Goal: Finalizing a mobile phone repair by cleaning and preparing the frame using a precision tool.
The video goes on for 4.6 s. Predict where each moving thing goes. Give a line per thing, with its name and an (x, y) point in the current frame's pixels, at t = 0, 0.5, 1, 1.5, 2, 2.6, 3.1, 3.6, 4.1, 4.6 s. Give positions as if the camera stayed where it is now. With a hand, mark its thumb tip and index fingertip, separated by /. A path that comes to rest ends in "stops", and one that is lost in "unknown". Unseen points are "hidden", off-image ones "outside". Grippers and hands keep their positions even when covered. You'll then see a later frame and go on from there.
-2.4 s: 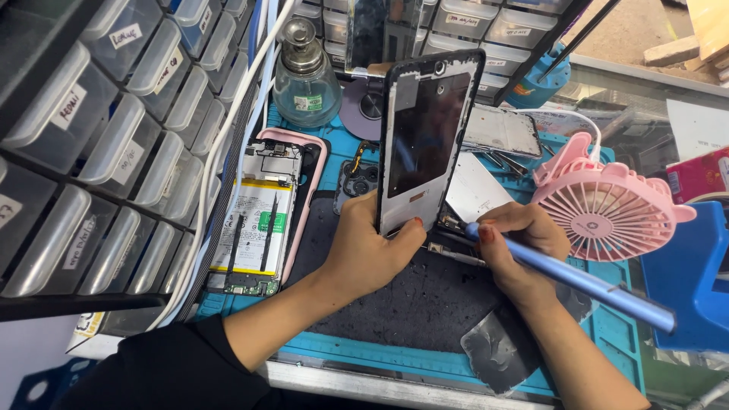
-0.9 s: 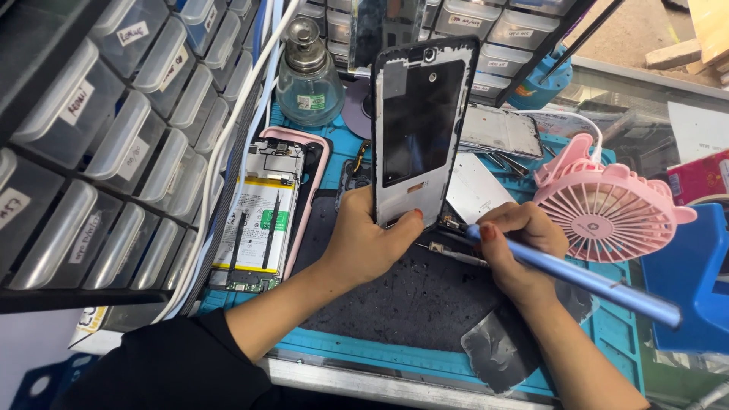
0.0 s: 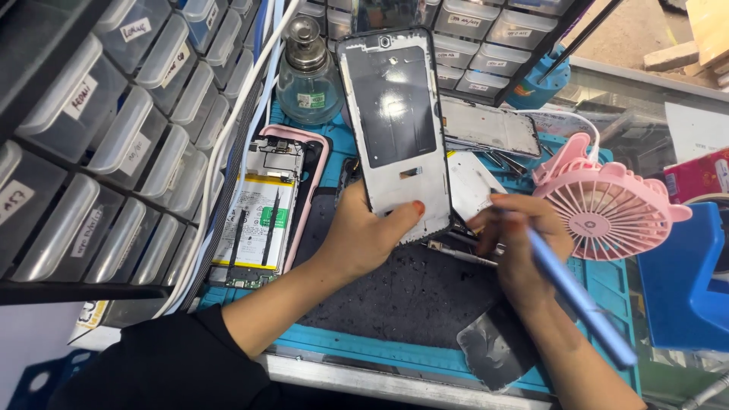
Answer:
phone frame with black panel: (395, 134) (418, 176) (374, 144) (356, 127) (367, 134) (363, 141) (362, 144) (363, 146) (365, 145) (356, 133)
blue pen-shaped precision tool: (566, 285) (532, 280) (517, 286) (574, 299) (558, 288) (542, 304) (542, 304) (536, 303) (562, 310) (569, 305)
left hand: (417, 206)/(427, 197) (439, 240)/(462, 225) (414, 212)/(418, 184) (410, 205)/(412, 170) (415, 213)/(424, 183) (413, 200)/(421, 185) (424, 211)/(435, 200) (425, 210)/(433, 198) (411, 201)/(410, 180) (419, 214)/(407, 169)
right hand: (515, 217)/(495, 202) (463, 221)/(481, 207) (492, 222)/(503, 211) (533, 236)/(504, 230) (490, 229)/(497, 220) (467, 237)/(493, 230) (469, 236)/(491, 228) (464, 237)/(485, 230) (492, 238)/(512, 234) (491, 238)/(496, 238)

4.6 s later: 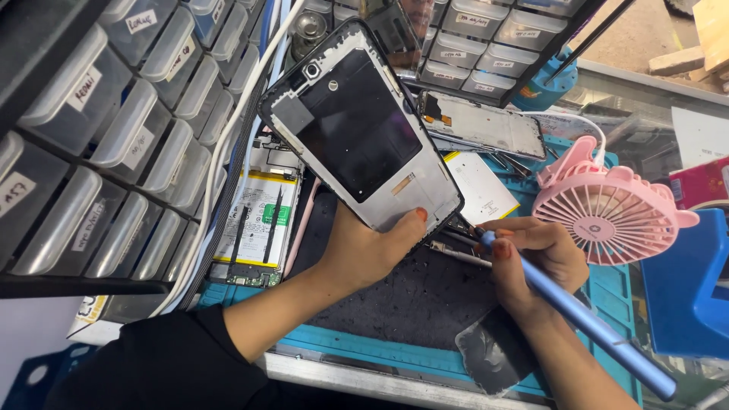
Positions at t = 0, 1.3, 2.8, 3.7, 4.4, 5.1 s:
phone frame with black panel: (361, 132) (364, 142) (362, 138) (351, 150) (352, 157) (353, 163)
blue pen-shaped precision tool: (573, 310) (582, 305) (589, 311) (589, 321) (597, 320) (597, 317)
left hand: (423, 215)/(412, 169) (416, 220)/(427, 183) (415, 211)/(422, 198) (429, 215)/(435, 193) (430, 224)/(439, 200) (431, 226)/(437, 213)
right hand: (496, 240)/(500, 241) (505, 241)/(505, 239) (519, 238)/(525, 250) (523, 253)/(530, 250) (530, 244)/(535, 250) (530, 245)/(536, 249)

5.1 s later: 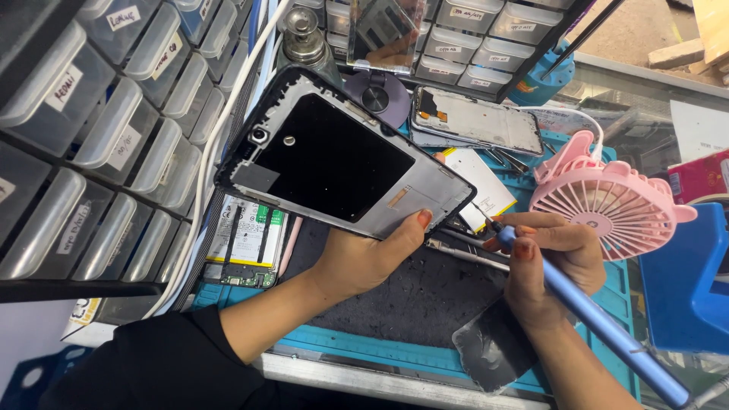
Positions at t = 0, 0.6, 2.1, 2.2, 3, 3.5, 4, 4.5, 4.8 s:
phone frame with black panel: (345, 159) (378, 151) (373, 155) stops
blue pen-shaped precision tool: (592, 312) (577, 236) (574, 242) (574, 242) (573, 244) (576, 245) (576, 244) (570, 242) (575, 245)
left hand: (425, 222)/(432, 209) (410, 221)/(411, 203) (409, 223)/(408, 199) (409, 223)/(407, 198) (410, 221)/(407, 195) (410, 221)/(407, 194) (409, 221)/(406, 198) (412, 218)/(406, 194) (410, 217)/(411, 200)
right hand: (525, 240)/(531, 244) (488, 199)/(488, 228) (493, 196)/(489, 219) (492, 196)/(489, 219) (491, 199)/(489, 222) (493, 200)/(489, 223) (491, 200)/(489, 222) (484, 204)/(487, 229) (493, 201)/(490, 224)

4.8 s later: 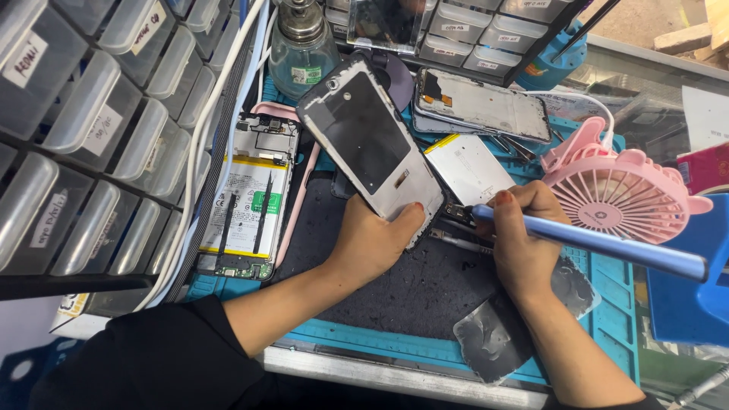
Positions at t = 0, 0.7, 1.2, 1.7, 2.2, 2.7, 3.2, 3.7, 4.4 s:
phone frame with black panel: (370, 143) (360, 146) (349, 140) (353, 146) (352, 146) (353, 143) (348, 140) (352, 141) (333, 140)
blue pen-shaped precision tool: (584, 238) (596, 269) (595, 272) (598, 282) (599, 287) (621, 289) (602, 293) (603, 293) (583, 309)
left hand: (412, 206)/(413, 189) (426, 208)/(419, 169) (425, 209)/(416, 169) (427, 211)/(435, 191) (427, 212)/(435, 187) (425, 208)/(430, 182) (424, 209)/(429, 180) (425, 209)/(428, 177) (424, 203)/(429, 164)
right hand: (500, 191)/(496, 215) (532, 203)/(524, 219) (522, 211)/(519, 227) (533, 219)/(540, 230) (537, 221)/(541, 233) (546, 223)/(546, 231) (544, 230)/(539, 234) (534, 230)/(539, 239) (497, 250)/(510, 266)

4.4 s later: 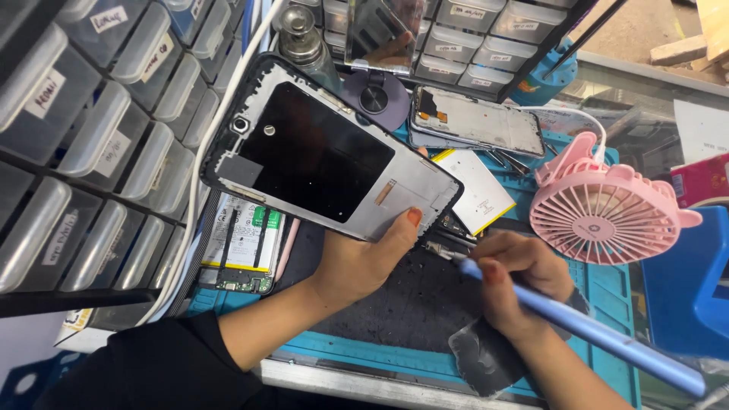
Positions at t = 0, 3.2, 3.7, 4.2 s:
phone frame with black panel: (330, 157) (352, 126) (356, 130) (365, 123)
blue pen-shaped precision tool: (573, 321) (421, 274) stops
left hand: (418, 217)/(422, 180) (392, 204)/(396, 147) (397, 210)/(397, 145) (408, 200)/(422, 175)

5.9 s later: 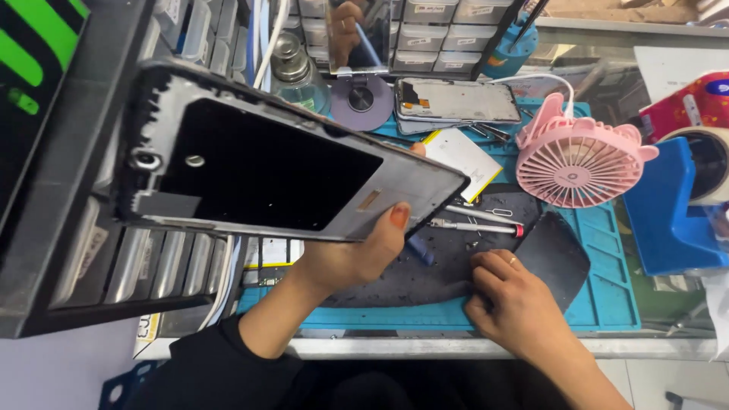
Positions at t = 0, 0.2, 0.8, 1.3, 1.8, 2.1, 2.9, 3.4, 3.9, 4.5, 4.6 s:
phone frame with black panel: (290, 165) (295, 186) (342, 171) (326, 132) (339, 164) (346, 158) (353, 144) (360, 155) (357, 164) (358, 156) (358, 158)
blue pen-shaped precision tool: (419, 247) (419, 247) (499, 230) (579, 212) (564, 229) (554, 227) (534, 190) (547, 188) (553, 190) (543, 189) (544, 192)
black phone-sized film sheet: (550, 262) (544, 269) (543, 280) stops
left hand: (403, 216)/(401, 183) (397, 206)/(407, 159) (419, 232)/(429, 194) (389, 178)/(388, 144) (420, 187)/(415, 143) (419, 180)/(414, 143) (411, 161)/(397, 130) (397, 174)/(393, 147) (407, 182)/(395, 152) (400, 179)/(389, 150) (399, 176)/(387, 146)
right hand: (479, 296)/(483, 295) (477, 303)/(463, 281) (427, 224)/(451, 219) (519, 198)/(530, 194) (501, 201)/(510, 216) (492, 188)/(500, 206) (478, 165)/(486, 180) (487, 168)/(493, 184) (491, 170)/(494, 187) (483, 173)/(491, 191) (483, 175)/(492, 192)

